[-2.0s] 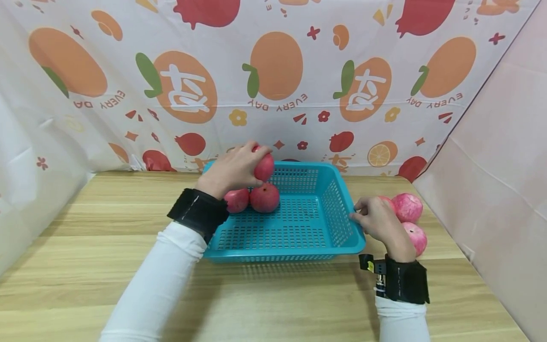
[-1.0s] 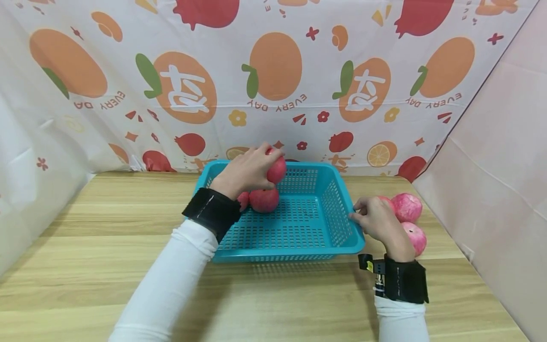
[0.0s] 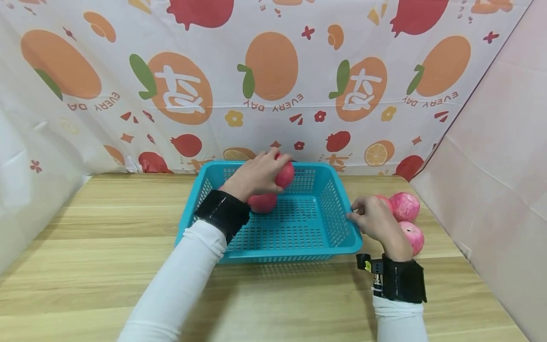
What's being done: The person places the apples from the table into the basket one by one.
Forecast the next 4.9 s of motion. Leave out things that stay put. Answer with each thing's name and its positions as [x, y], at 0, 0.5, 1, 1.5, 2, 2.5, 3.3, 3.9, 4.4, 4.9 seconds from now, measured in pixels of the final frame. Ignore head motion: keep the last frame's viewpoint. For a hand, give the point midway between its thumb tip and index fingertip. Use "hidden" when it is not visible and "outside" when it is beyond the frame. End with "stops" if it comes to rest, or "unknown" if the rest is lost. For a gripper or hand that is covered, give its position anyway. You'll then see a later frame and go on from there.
red apple: [280, 174] [285, 176] [287, 179] [288, 182] [290, 184] [293, 190] [294, 195] [293, 198] stops
left hand: [275, 177] [279, 179] [281, 182] [282, 186] [285, 189] [286, 194] [287, 200] [285, 196] [287, 199] [287, 201]

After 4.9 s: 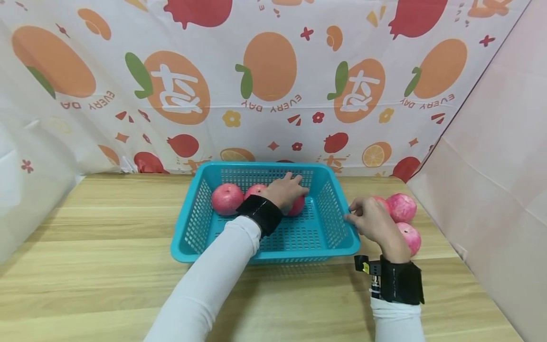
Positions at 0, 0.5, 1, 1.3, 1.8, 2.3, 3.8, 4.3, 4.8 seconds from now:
left hand: [285, 202] [284, 200] [285, 201] [293, 197] [290, 188] [279, 186] [237, 180] [222, 183] [212, 180]

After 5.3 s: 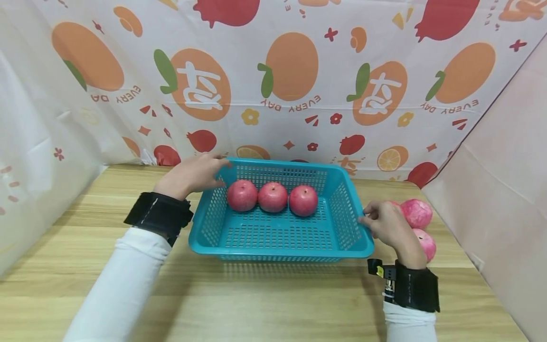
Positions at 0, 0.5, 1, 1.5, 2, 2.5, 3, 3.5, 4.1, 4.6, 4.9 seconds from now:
left hand: [213, 178] [204, 185] [197, 188] [198, 192] stops
right hand: [347, 218] [347, 218] [347, 219] [347, 219] [347, 218] [348, 219] [347, 220] [348, 219] [347, 218] [354, 215] [382, 214]

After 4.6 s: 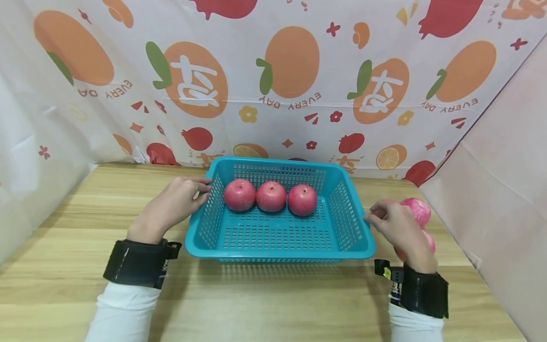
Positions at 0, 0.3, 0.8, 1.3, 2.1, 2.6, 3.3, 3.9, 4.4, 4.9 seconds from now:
right hand: [354, 215] [383, 215] [393, 229] [392, 231] [398, 235] [402, 235] [401, 232] [399, 234] [398, 237] [391, 237]

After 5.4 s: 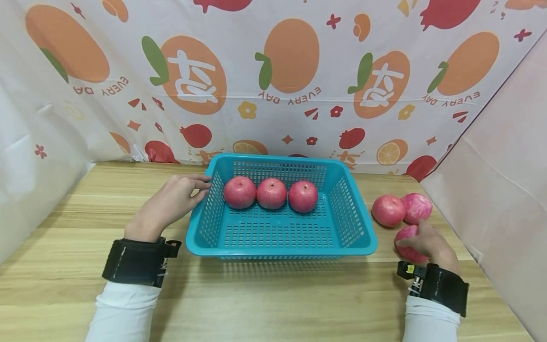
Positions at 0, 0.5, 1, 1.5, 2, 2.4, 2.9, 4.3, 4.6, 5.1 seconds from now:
mottled pink apple: [413, 244] [416, 237] [413, 234] [411, 232] [410, 226] [403, 221] [399, 214] [393, 196] [390, 194] [383, 192]
right hand: [393, 234] [397, 232] [394, 227] [393, 226] [388, 216] [384, 210] [379, 205] [377, 186] [374, 184] [366, 181]

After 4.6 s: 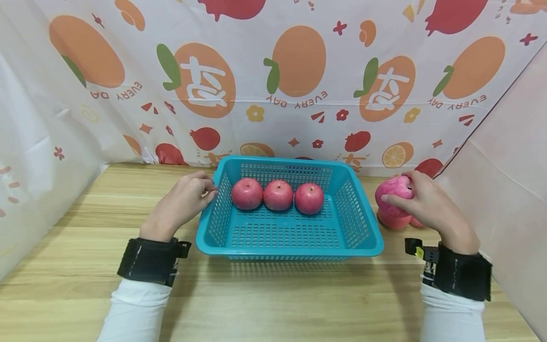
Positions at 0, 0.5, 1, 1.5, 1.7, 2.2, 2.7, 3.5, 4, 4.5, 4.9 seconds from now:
mottled pink apple: [395, 196] [388, 194] [378, 194] [365, 192] [363, 192] [355, 189] [349, 188] [333, 189] [325, 186] [317, 185] [309, 187]
right hand: [379, 186] [371, 183] [360, 184] [346, 183] [344, 182] [334, 179] [328, 179] [312, 183] [303, 180] [295, 180] [286, 184]

